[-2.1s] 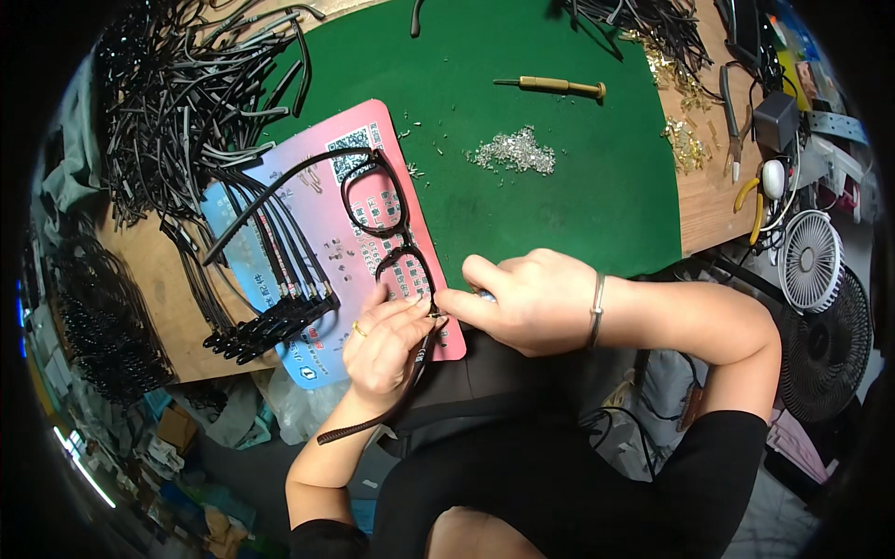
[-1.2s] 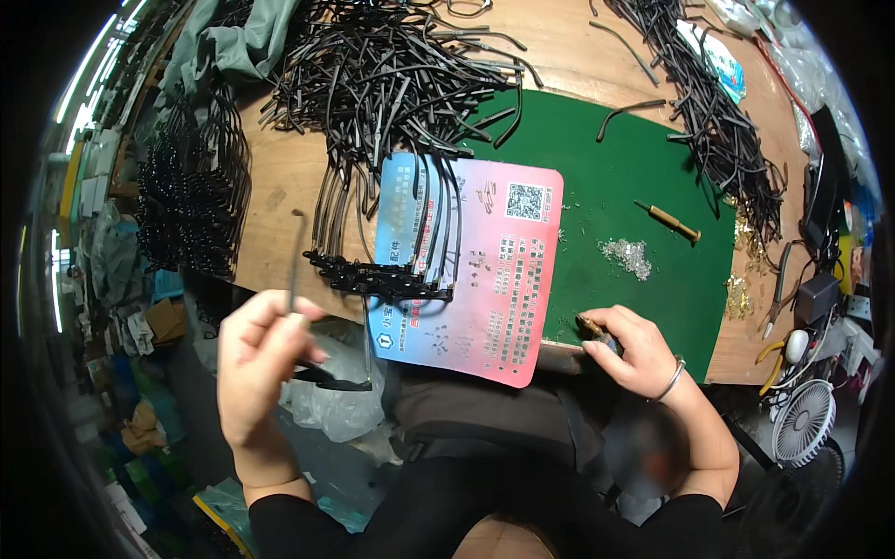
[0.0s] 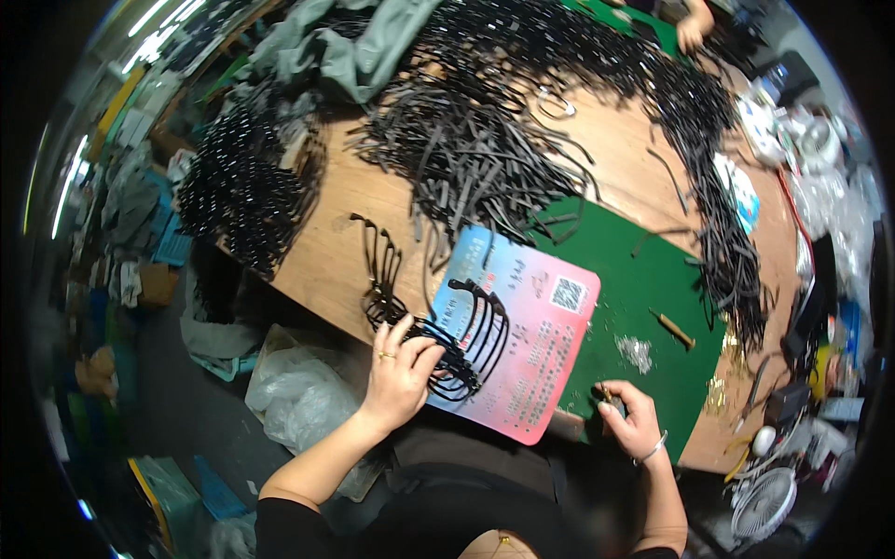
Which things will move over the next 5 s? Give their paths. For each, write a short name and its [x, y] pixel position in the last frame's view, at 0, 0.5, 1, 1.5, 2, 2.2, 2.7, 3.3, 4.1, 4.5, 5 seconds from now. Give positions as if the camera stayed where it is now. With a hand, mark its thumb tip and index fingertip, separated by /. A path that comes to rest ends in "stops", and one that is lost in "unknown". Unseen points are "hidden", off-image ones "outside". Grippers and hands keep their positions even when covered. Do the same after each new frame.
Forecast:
stack of black eyeglasses: [427, 342] [297, 159] hidden hidden hidden hidden hidden hidden hidden hidden hidden
electric screwdriver with brass tip: [608, 400] [618, 400] [614, 400] [613, 407] [714, 360] [724, 369] [707, 342] [630, 409] [612, 404] [626, 406] [632, 401]
black temple arm: hidden [428, 276] [428, 276] [426, 241] [511, 364] [509, 383] [531, 404] [575, 427] [563, 425] [542, 403] [545, 402]
left hand: [436, 368]/[438, 350] [279, 171]/[295, 142] [402, 231]/[392, 215] [420, 232]/[422, 220] [516, 351]/[526, 326] [519, 367]/[529, 344] [546, 392]/[558, 373] [584, 427]/[595, 413] [570, 427]/[586, 416] [545, 405]/[561, 388] [550, 403]/[565, 387]
right hand: [600, 408]/[602, 391] [610, 403]/[609, 389] [603, 407]/[605, 394] [606, 411]/[608, 396] [699, 367]/[709, 359] [714, 368]/[721, 360] [703, 340]/[704, 341] [605, 402]/[609, 398] [595, 408]/[584, 403] [617, 420]/[628, 390] [614, 410]/[626, 374]

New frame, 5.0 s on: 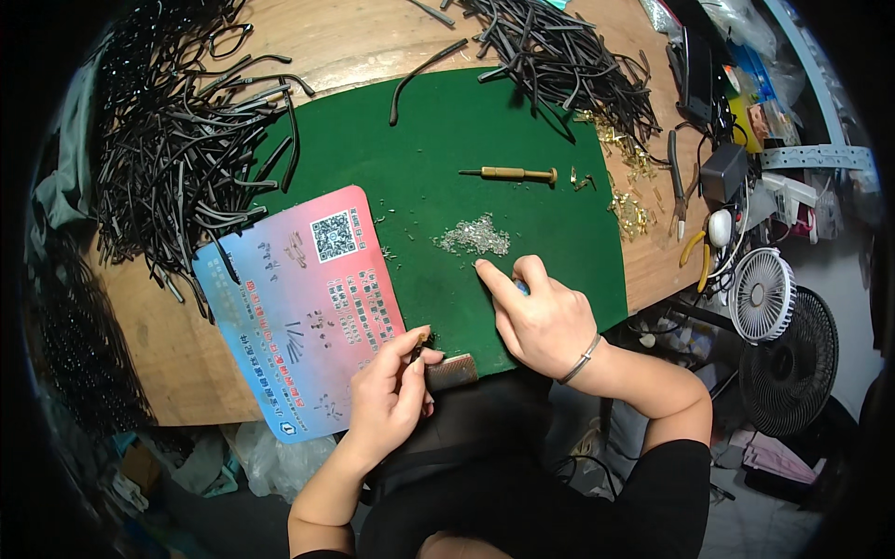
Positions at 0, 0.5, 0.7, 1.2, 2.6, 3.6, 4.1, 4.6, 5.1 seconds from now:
electric screwdriver with brass tip: [519, 289] [518, 288] [517, 290] [440, 350] [492, 317] [539, 357] [494, 340] [486, 324] [514, 283]
black temple arm: [415, 358] [402, 355] [406, 355] [414, 347] hidden hidden [416, 411] [430, 382] [403, 353]
black temple arm: [421, 68] [421, 68] [421, 68] [421, 68] [436, 54] [465, 380] [453, 384] [448, 375] [415, 336]
left hand: [417, 361]/[423, 330] [401, 360]/[405, 330] [409, 355]/[413, 326] [410, 345]/[408, 319] [441, 56]/[431, 48] [445, 381]/[460, 357] [447, 386]/[471, 369] [448, 380]/[467, 347] [408, 350]/[420, 316]
right hand: [506, 309]/[487, 266] [505, 309]/[485, 265] [501, 310]/[482, 275] [453, 371]/[429, 340] [484, 328]/[473, 298] [512, 367]/[516, 357] [470, 381]/[472, 366] [465, 360]/[466, 311] [499, 304]/[480, 266]

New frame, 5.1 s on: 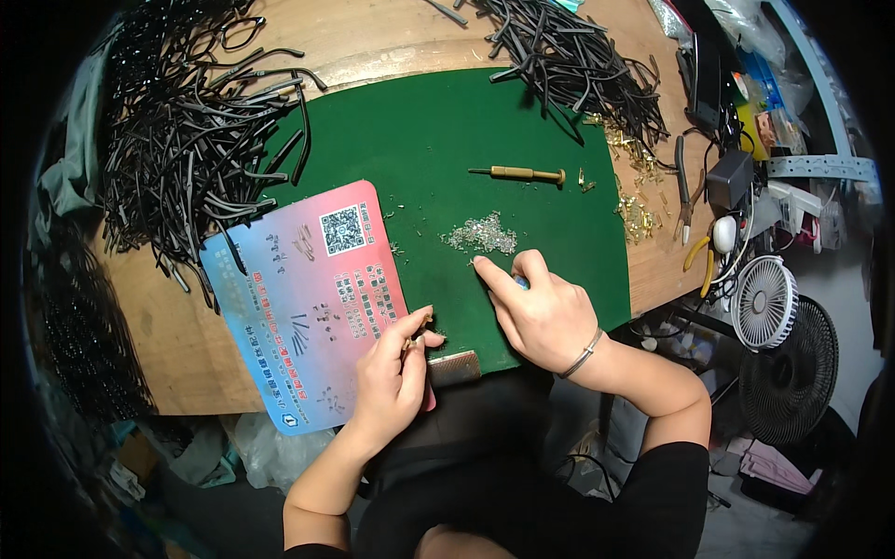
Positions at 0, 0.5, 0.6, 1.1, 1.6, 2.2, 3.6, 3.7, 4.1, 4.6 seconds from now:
electric screwdriver with brass tip: [519, 284] [515, 283] [507, 298] [445, 347] [450, 353] [455, 352] [420, 110] [457, 146] [421, 79] [435, 390]
black temple arm: [407, 349] [399, 349] [401, 348] [408, 351] [402, 347] [388, 336] [380, 369] [392, 367] [386, 386] [379, 376]
black temple arm: [420, 333] [411, 334] [410, 335] [413, 341] [411, 336] [397, 319] [359, 277] [356, 288] [328, 311] [296, 339]
black eyeglass front frame: [224, 38] hidden hidden hidden hidden hidden [333, 70] [389, 100] [367, 110] [409, 395]
left hand: [413, 347]/[425, 314] [410, 347]/[415, 318] [409, 345]/[414, 317] [411, 344]/[409, 312] [404, 343]/[405, 306] [392, 332]/[390, 294] [393, 311]/[396, 313] [383, 304]/[384, 300] [371, 327]/[366, 320] [375, 323]/[374, 315]
right hand: [503, 304]/[486, 266] [504, 300]/[482, 265] [496, 318]/[473, 286] [454, 363]/[429, 335] [439, 340]/[417, 339] [467, 373]/[450, 336] [435, 119]/[436, 113] [466, 160]/[472, 151] [416, 104]/[423, 97] [444, 404]/[443, 401]

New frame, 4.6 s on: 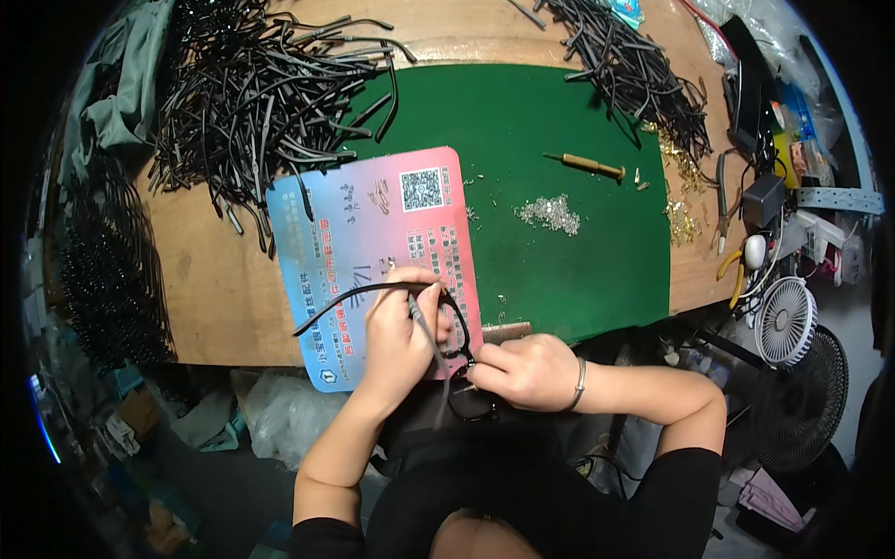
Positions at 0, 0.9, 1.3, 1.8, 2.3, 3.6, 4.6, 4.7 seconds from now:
electric screwdriver with brass tip: [482, 363] [527, 308] [552, 295] [537, 293] [517, 307] [510, 296] [528, 291] [529, 290]
black temple arm: [431, 342] [456, 365] [454, 365] [462, 367] [445, 373] [462, 372] [426, 452] [431, 450]
black temple arm: [357, 292] [386, 348] [386, 337] [403, 355] [384, 265] [398, 311] [372, 251] [366, 246]
black eyeglass front frame: [466, 359] [460, 363] [460, 359] [461, 358] [456, 376] [466, 365] [444, 305] [442, 301]
left hand: [435, 289]/[434, 281] [437, 300]/[439, 288] [439, 299]/[444, 288] [440, 301]/[444, 291] [454, 295]/[456, 293] [454, 295]/[457, 287] [452, 386]/[455, 381] [454, 383]/[456, 377]
right hand: [490, 379]/[490, 375] [511, 343]/[490, 295] [537, 327]/[519, 286] [526, 314]/[505, 272] [504, 336]/[475, 311] [503, 319]/[479, 290] [520, 306]/[498, 277] [520, 306]/[498, 276]

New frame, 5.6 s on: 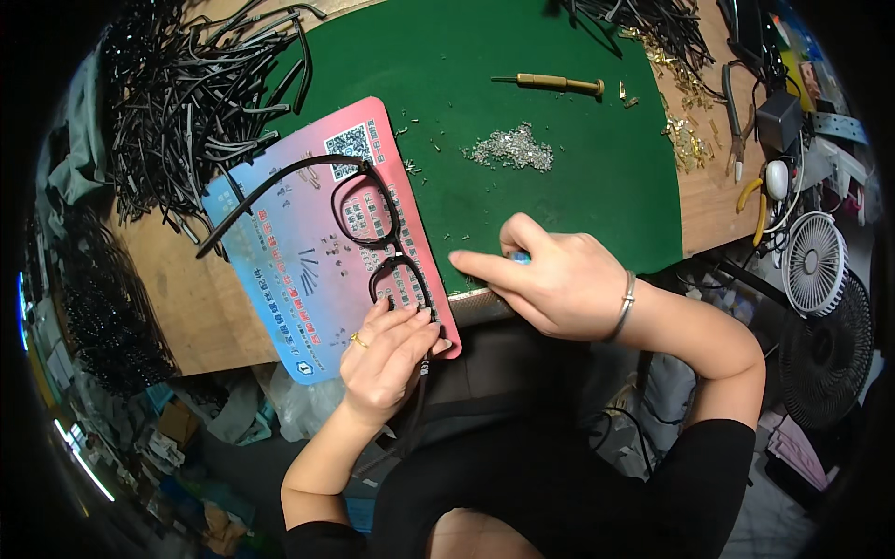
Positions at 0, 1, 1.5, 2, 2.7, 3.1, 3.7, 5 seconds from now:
electric screwdriver with brass tip: [517, 260] [469, 298] [476, 299] [484, 265] [561, 205] [647, 102] [545, 280] [543, 237]
black temple arm: [417, 412] [402, 412] [398, 400] [268, 255] [265, 237] stops
black temple arm: [270, 182] [276, 175] [283, 151] [189, 297] [190, 281] stops
black eyeglass front frame: [393, 250] [398, 248] [395, 246] [232, 357] [246, 347] stops
black temple arm: hidden hidden hidden hidden [128, 184] [320, 278] [484, 314] [426, 294]
left hand: [440, 337]/[430, 326] [434, 326]/[423, 324] [435, 323]/[430, 324] [304, 327]/[292, 311] [126, 184]/[130, 177] [321, 287]/[317, 240] [478, 323]/[489, 288] [433, 304]/[438, 267]
right hand: [505, 292]/[466, 264] [484, 325]/[448, 303] [501, 322]/[458, 286] [493, 285]/[472, 251] [552, 221]/[552, 199] [620, 100]/[634, 105] [508, 275]/[522, 261] [536, 258]/[524, 211]

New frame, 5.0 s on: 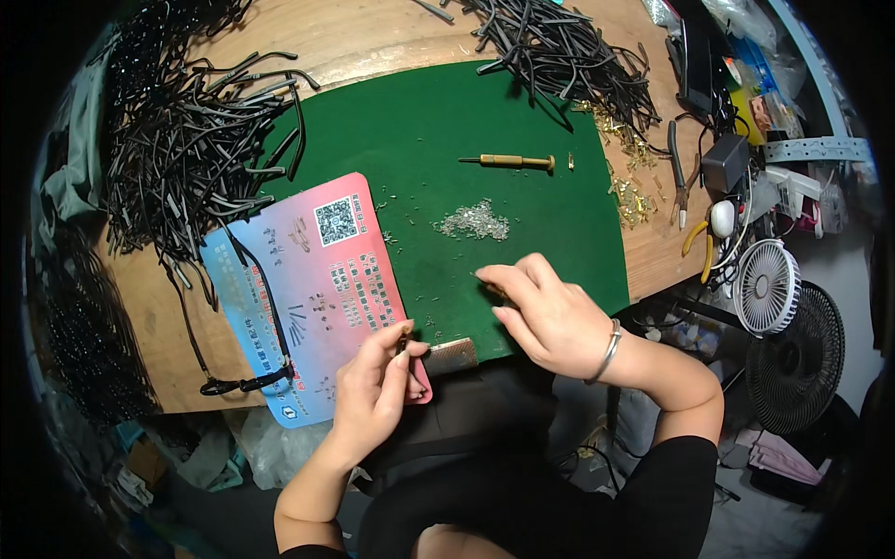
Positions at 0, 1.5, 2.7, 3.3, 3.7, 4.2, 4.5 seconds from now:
electric screwdriver with brass tip: [503, 295] [448, 347] [482, 330] [500, 296] [495, 295] [502, 287] [602, 210]
black temple arm: [403, 345] [407, 337] [385, 382] [519, 169] [337, 161] [447, 106] [377, 219]
black temple arm: hidden hidden hidden hidden [470, 131] [455, 115] [437, 169]
black temple arm: hidden hidden hidden hidden [471, 72] [430, 64] [456, 66]
left hand: [409, 354]/[413, 322] [405, 333]/[402, 308] [404, 322]/[412, 301] [518, 182]/[531, 164] [453, 121]/[472, 113] [451, 105]/[435, 97] [434, 191]/[434, 158]
right hand: [498, 313]/[488, 273] [443, 349]/[423, 336] [480, 340]/[464, 305] [482, 307]/[474, 280] [487, 305]/[482, 287] [490, 300]/[485, 281] [569, 201]/[573, 202]

